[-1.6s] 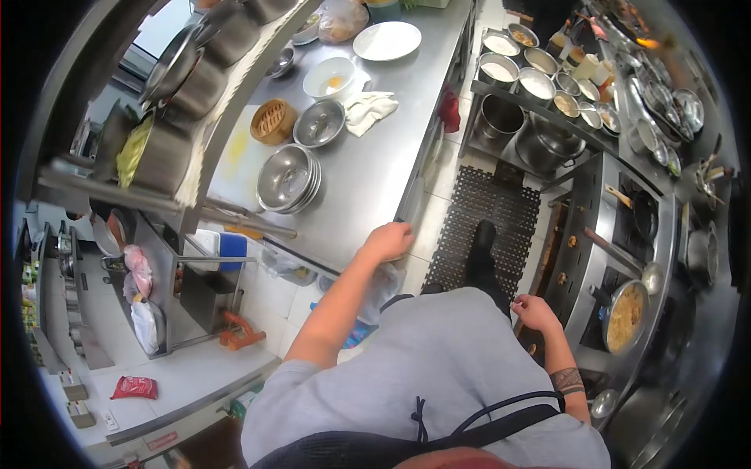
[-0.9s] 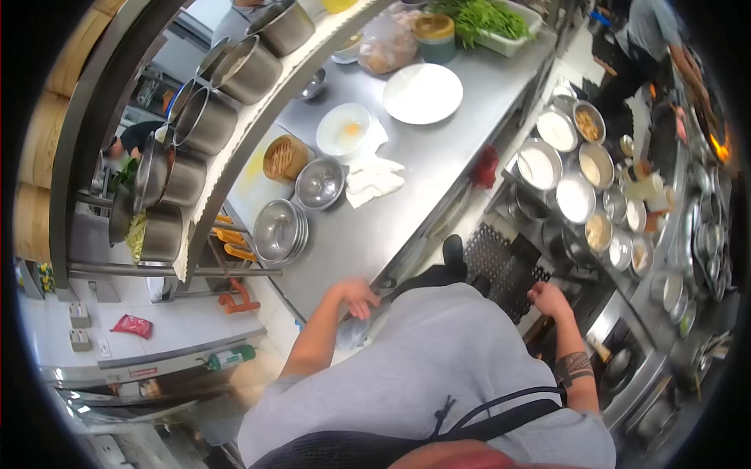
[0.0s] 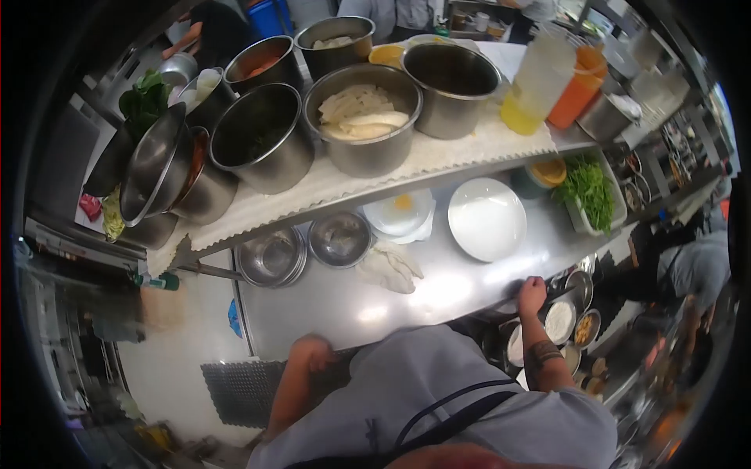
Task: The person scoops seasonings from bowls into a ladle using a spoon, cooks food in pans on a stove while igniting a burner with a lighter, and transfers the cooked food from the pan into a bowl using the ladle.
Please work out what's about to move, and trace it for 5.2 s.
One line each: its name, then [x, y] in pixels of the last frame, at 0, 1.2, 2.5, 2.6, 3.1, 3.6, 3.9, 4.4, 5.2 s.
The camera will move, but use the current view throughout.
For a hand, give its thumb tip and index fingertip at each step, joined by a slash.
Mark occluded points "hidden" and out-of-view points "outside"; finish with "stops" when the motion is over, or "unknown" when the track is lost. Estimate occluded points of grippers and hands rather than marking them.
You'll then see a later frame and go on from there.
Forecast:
left hand: [335, 363]/[324, 369] [330, 366]/[323, 374] [330, 365]/[318, 367] [333, 366]/[323, 368] [336, 366]/[324, 366] [321, 378]/[318, 376] [300, 380]/[298, 377] [290, 393]/[295, 389] [321, 456]/[332, 451]
right hand: [532, 277]/[532, 278] [554, 257]/[566, 257] [461, 344]/[460, 342] [439, 370]/[441, 367] [408, 409]/[413, 406] [383, 433]/[388, 428] [362, 442]/[368, 439] [318, 443]/[326, 439] outside

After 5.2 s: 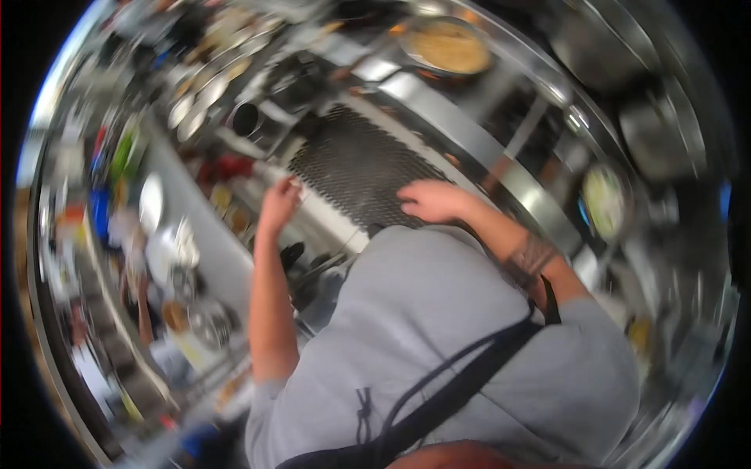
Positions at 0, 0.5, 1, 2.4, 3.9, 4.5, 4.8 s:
left hand: [300, 184]/[299, 177] [414, 254]/[405, 249] [421, 266]/[413, 263] [325, 303]/[327, 302] outside outside outside
right hand: [407, 208]/[407, 200] [590, 241]/[592, 240] [517, 234]/[522, 232] [391, 225]/[395, 216] [454, 291]/[450, 277] [481, 327]/[483, 313] [465, 327]/[463, 314]

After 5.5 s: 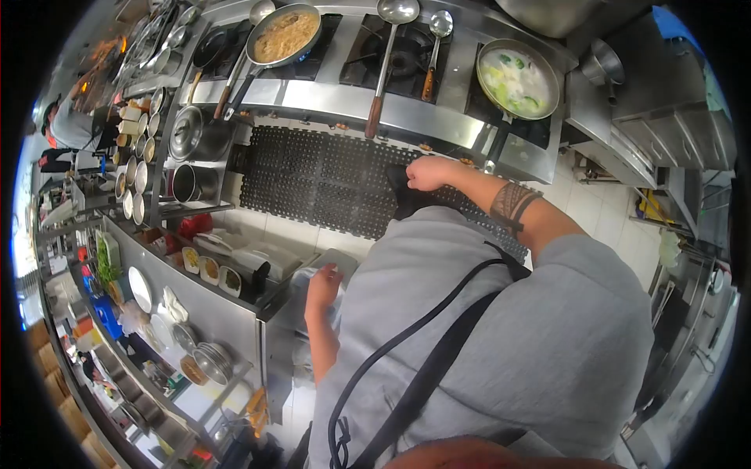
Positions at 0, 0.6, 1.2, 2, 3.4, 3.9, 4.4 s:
left hand: [340, 274]/[333, 266] [321, 257]/[319, 253] [280, 260]/[280, 258] [296, 266]/[296, 264] [307, 268]/[307, 264] [312, 260]/[311, 256] [314, 247]/[313, 244]
right hand: [411, 187]/[417, 183] [400, 156]/[407, 161] [414, 142]/[421, 146] [365, 165]/[373, 161] [415, 216]/[424, 217] [405, 198]/[414, 199] [425, 207]/[433, 208]

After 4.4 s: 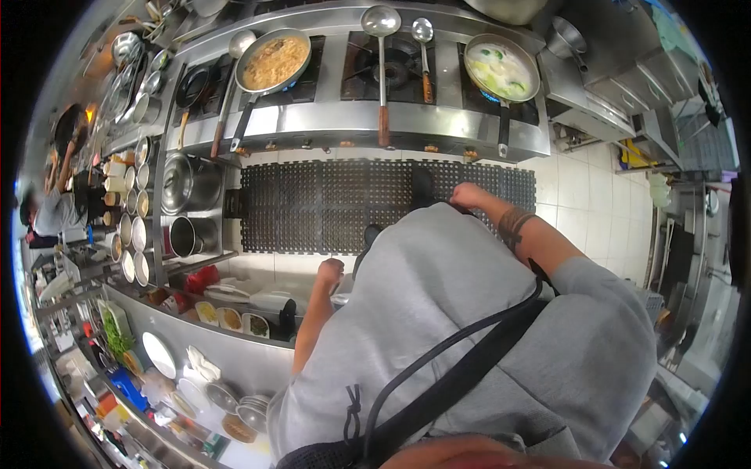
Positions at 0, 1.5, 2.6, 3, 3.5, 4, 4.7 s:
left hand: [343, 269]/[342, 266] [361, 311]/[360, 307] [375, 306]/[377, 308] [363, 308]/[365, 295] [352, 267]/[349, 267] [417, 243]/[414, 245] [422, 234]/[419, 235]
right hand: [449, 202]/[455, 202] [377, 192]/[382, 189] [398, 162]/[398, 161] [419, 204]/[424, 200] [482, 216]/[485, 215] [550, 219]/[551, 217] [519, 221]/[518, 220]

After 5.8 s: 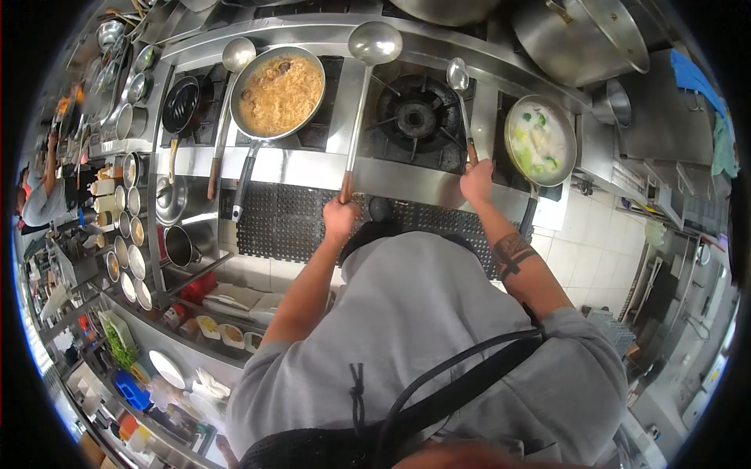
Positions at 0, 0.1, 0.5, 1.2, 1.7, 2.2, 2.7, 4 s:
large steel ladle with wooden handle: [360, 110] [351, 108] [345, 112] [341, 126] stops
steel spoon with orange-brown handle: [465, 115] [467, 116] [479, 127] stops
red long-nosed lighter: outside outside outside outside outside outside outside [425, 177]
left hand: [355, 208]/[351, 206] [350, 202]/[347, 201] [345, 200]/[339, 199] [393, 304]/[387, 302] outside outside outside [365, 187]/[362, 187]
right hand: [467, 165]/[479, 165] [468, 167]/[480, 167] [467, 169]/[479, 172] [524, 225]/[542, 208] [450, 295]/[439, 281] [422, 330]/[412, 318] [466, 310]/[457, 297] [440, 171]/[439, 180]

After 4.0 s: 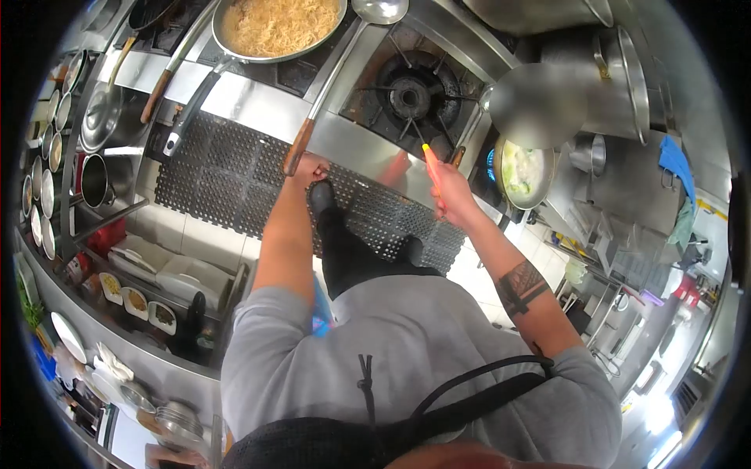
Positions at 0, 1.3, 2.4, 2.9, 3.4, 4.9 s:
frying pan of green vegetables in white broth: [523, 169] [523, 165] [471, 137] [437, 97] stops
red long-nosed lighter: [431, 163] [553, 327] [507, 341] [501, 338] stops
orange stove valve knob: [322, 170] [365, 202] [365, 202] hidden hidden hidden
left hand: [324, 156]/[321, 154] [501, 239]/[493, 242] [437, 241]/[427, 241] [407, 198]/[397, 201] [436, 241]/[433, 231] [402, 195]/[388, 190]
right hand: [437, 162]/[429, 171] [535, 316]/[529, 308] [492, 335]/[487, 330] [490, 334]/[486, 330] [484, 340]/[481, 336] [494, 347]/[490, 345]

